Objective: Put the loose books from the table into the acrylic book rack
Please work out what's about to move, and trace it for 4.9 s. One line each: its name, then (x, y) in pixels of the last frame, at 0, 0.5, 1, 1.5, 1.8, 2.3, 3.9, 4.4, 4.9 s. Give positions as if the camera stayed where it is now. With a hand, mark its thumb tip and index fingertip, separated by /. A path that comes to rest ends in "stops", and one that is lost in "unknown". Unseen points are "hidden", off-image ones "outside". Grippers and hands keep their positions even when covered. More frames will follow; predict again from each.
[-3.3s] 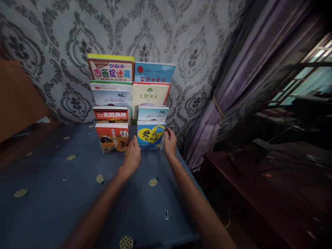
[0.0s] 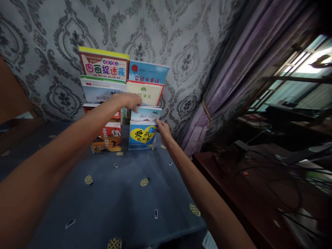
left hand: (136, 112)/(138, 110) (135, 113)/(138, 110) (136, 113)/(137, 110) (136, 111)/(137, 107) (141, 120)/(142, 107) (141, 129)/(128, 120) (138, 132)/(131, 121) stops
right hand: (156, 118)/(152, 121) (155, 119)/(152, 121) (154, 121)/(152, 121) (154, 122)/(153, 121) (155, 121)/(152, 122) (155, 121)/(152, 121) (157, 121)/(153, 122) (160, 111)/(156, 116) (160, 113)/(157, 118)

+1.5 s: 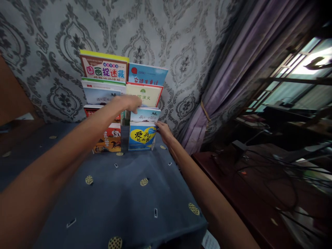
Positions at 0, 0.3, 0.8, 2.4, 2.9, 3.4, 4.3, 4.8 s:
left hand: (136, 112)/(137, 108) (141, 121)/(142, 108) (141, 130)/(128, 120) (138, 133)/(131, 122) (139, 132)/(130, 119) (139, 134)/(130, 121) (135, 142)/(129, 127) (133, 152)/(127, 138)
right hand: (154, 122)/(152, 122) (154, 121)/(152, 122) (155, 122)/(151, 122) (157, 122)/(153, 123) (159, 112)/(155, 117) (160, 114)/(156, 119) unknown

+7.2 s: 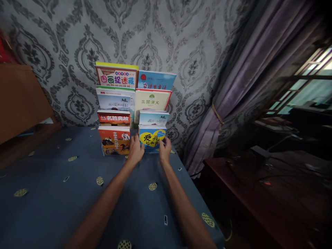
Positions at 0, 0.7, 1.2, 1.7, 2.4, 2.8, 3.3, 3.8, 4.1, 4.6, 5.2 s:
left hand: (142, 144)/(139, 132) (142, 144)/(139, 132) (143, 139)/(138, 126) (142, 139)/(138, 127) (148, 131)/(138, 123) (146, 130)/(140, 123) stops
right hand: (161, 141)/(161, 136) (161, 140)/(162, 134) (147, 134)/(144, 126) (147, 134)/(143, 126) (148, 115)/(149, 111) (141, 114)/(147, 110) (137, 116)/(141, 112) (136, 111)/(141, 111) (137, 111)/(142, 111) (155, 112)/(156, 106) (166, 123)/(164, 117)

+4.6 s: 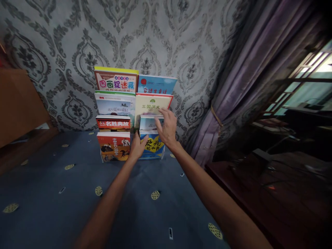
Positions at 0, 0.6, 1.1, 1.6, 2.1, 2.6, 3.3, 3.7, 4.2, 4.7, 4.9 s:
left hand: (147, 135)/(141, 128) (148, 136)/(141, 127) (149, 135)/(140, 127) (150, 128)/(140, 117) (148, 128)/(140, 115) (143, 118)/(144, 116) (138, 121)/(143, 112) (136, 116)/(141, 110) (140, 121)/(146, 114) (130, 142)/(135, 133) (124, 166)/(129, 158)
right hand: (156, 117)/(157, 110) (167, 127)/(165, 121) (166, 125)/(164, 120) (169, 117)/(164, 114) (168, 117)/(163, 115) unknown

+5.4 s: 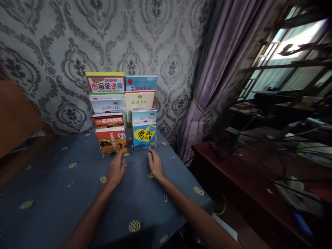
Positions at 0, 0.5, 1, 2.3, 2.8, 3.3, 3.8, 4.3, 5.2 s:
left hand: (124, 158)/(126, 150) (139, 136)/(131, 125) (138, 134)/(134, 122) (136, 132)/(135, 127) (137, 130)/(136, 123) (134, 132)/(132, 124) (135, 133)/(131, 125) (137, 134)/(132, 126) (136, 136)/(132, 123)
right hand: (149, 152)/(147, 148) (157, 129)/(157, 124) (156, 128)/(155, 123) (152, 140)/(154, 135) (151, 141)/(153, 135) (150, 140)/(153, 134) (151, 131)/(154, 122) (152, 129)/(155, 121) (153, 129)/(155, 121)

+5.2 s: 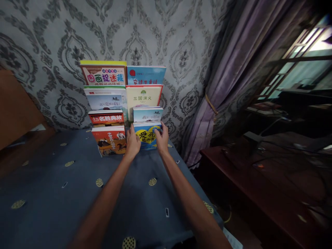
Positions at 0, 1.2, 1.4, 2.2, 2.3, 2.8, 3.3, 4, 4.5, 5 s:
left hand: (137, 137)/(132, 122) (138, 140)/(134, 127) (137, 144)/(134, 131) (133, 163)/(136, 155) (133, 164)/(136, 155) (134, 163)/(137, 155) (134, 163)/(137, 156) (135, 163)/(137, 157) (132, 164)/(134, 159) (135, 151)/(135, 141)
right hand: (156, 129)/(159, 121) (145, 133)/(142, 124) (145, 133)/(142, 123) (154, 153)/(157, 145) (154, 153)/(157, 146) (154, 153)/(154, 147) (154, 153)/(154, 146) (157, 154)/(157, 148) (159, 157)/(158, 151) (157, 157)/(158, 150)

